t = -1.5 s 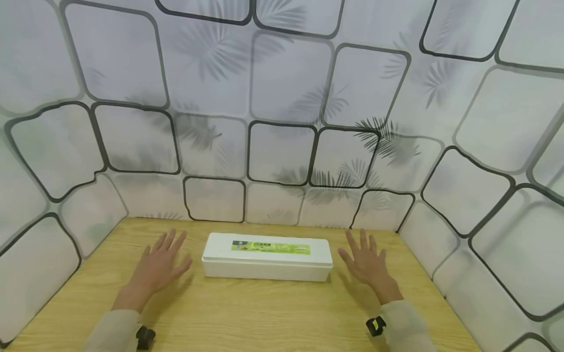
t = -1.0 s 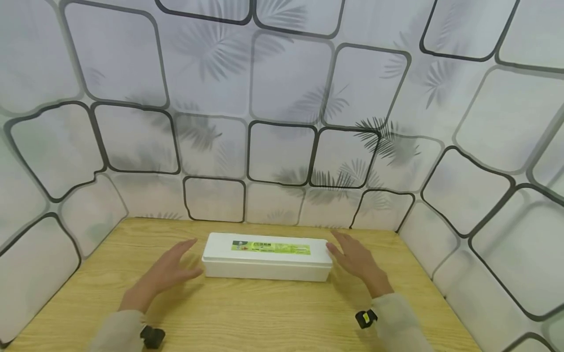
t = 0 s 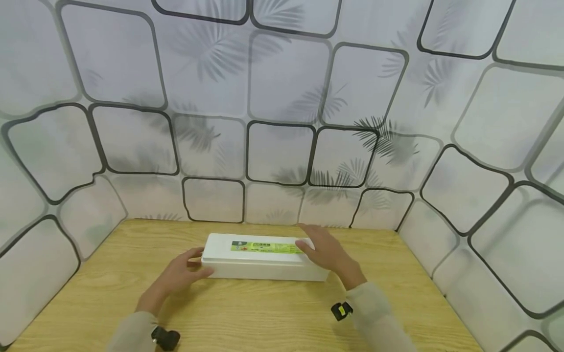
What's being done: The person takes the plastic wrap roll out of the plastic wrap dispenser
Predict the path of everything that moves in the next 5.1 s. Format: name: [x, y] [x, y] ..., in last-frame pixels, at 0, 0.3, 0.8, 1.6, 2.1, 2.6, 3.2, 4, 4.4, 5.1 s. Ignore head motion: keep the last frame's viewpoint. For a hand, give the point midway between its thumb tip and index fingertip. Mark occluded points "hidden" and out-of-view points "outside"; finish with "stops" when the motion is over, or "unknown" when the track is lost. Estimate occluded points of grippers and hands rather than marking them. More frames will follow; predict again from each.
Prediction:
white dispenser lid with green label: [267, 248] [267, 248] [267, 248] [267, 248] [267, 247] [267, 246] [270, 245] [283, 245] [289, 245] [302, 244]
right hand: [298, 233] [289, 234] [273, 245] [264, 254] [263, 254] [262, 253] [264, 251] [277, 251] [283, 251] [295, 249]

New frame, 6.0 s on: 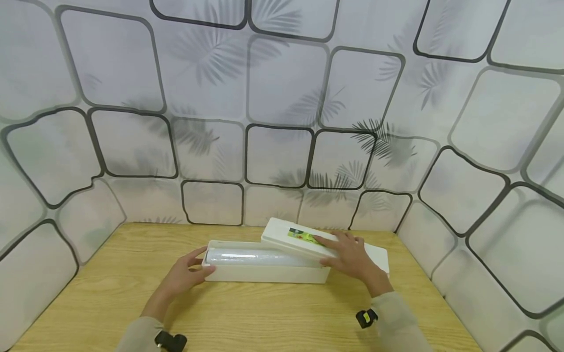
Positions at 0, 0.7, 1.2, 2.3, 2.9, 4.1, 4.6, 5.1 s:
white dispenser lid with green label: [324, 244] [342, 245] [356, 247] [374, 250] [373, 250] [354, 243] [349, 243] [349, 243]
right hand: [316, 248] [334, 247] [348, 249] [364, 250] [364, 252] [345, 245] stops

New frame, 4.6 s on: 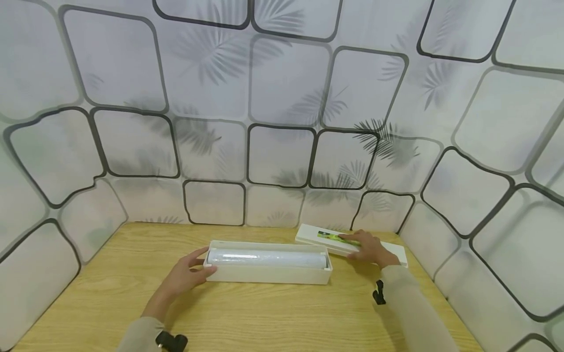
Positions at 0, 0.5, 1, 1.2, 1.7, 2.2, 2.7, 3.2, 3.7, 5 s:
right hand: [342, 247] [344, 248] [345, 248] [344, 248] [331, 236] [310, 244] [296, 256] [295, 258] [290, 258] [278, 253]

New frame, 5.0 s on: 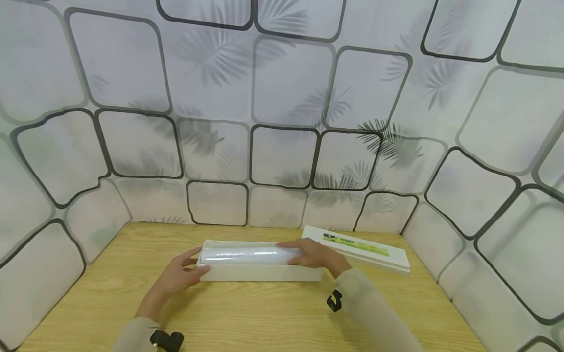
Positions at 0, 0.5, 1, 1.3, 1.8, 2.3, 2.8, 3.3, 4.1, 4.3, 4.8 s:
plastic wrap roll: [261, 255] [261, 253] [263, 249] [269, 245] [278, 245] [291, 253] [300, 256] [307, 259] [330, 254] [338, 253] [354, 254]
right hand: [281, 253] [283, 251] [286, 248] [290, 245] [302, 246] [314, 253] [323, 259] [331, 261] [355, 258] [362, 258] [379, 259]

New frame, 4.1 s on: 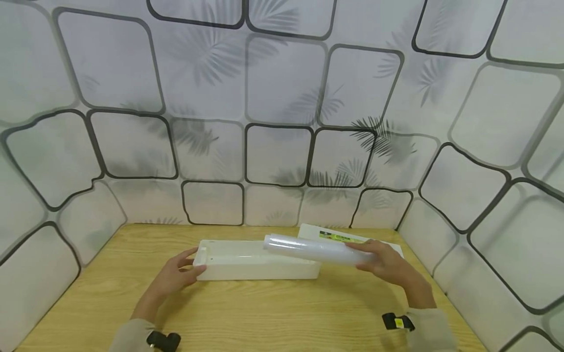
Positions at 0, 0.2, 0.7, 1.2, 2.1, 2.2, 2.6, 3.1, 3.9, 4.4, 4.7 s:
plastic wrap roll: [326, 251] [333, 250] [349, 251] [359, 252] [376, 255] [376, 255] [377, 259] [378, 265] [376, 270] stops
right hand: [350, 255] [358, 254] [374, 255] [386, 258] [401, 261] [402, 262] [403, 267] [402, 271] [401, 275] stops

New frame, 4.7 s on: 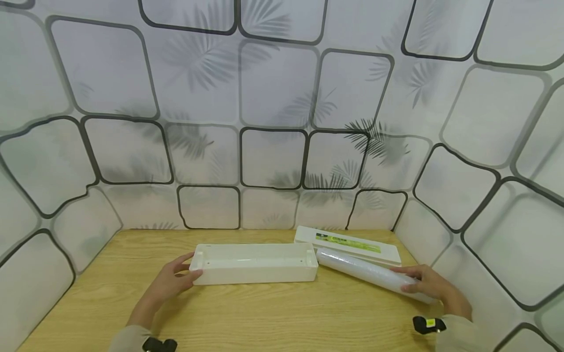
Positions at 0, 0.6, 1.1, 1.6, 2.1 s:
right hand: [395, 278] [395, 278] [391, 274] [378, 259] [355, 258]

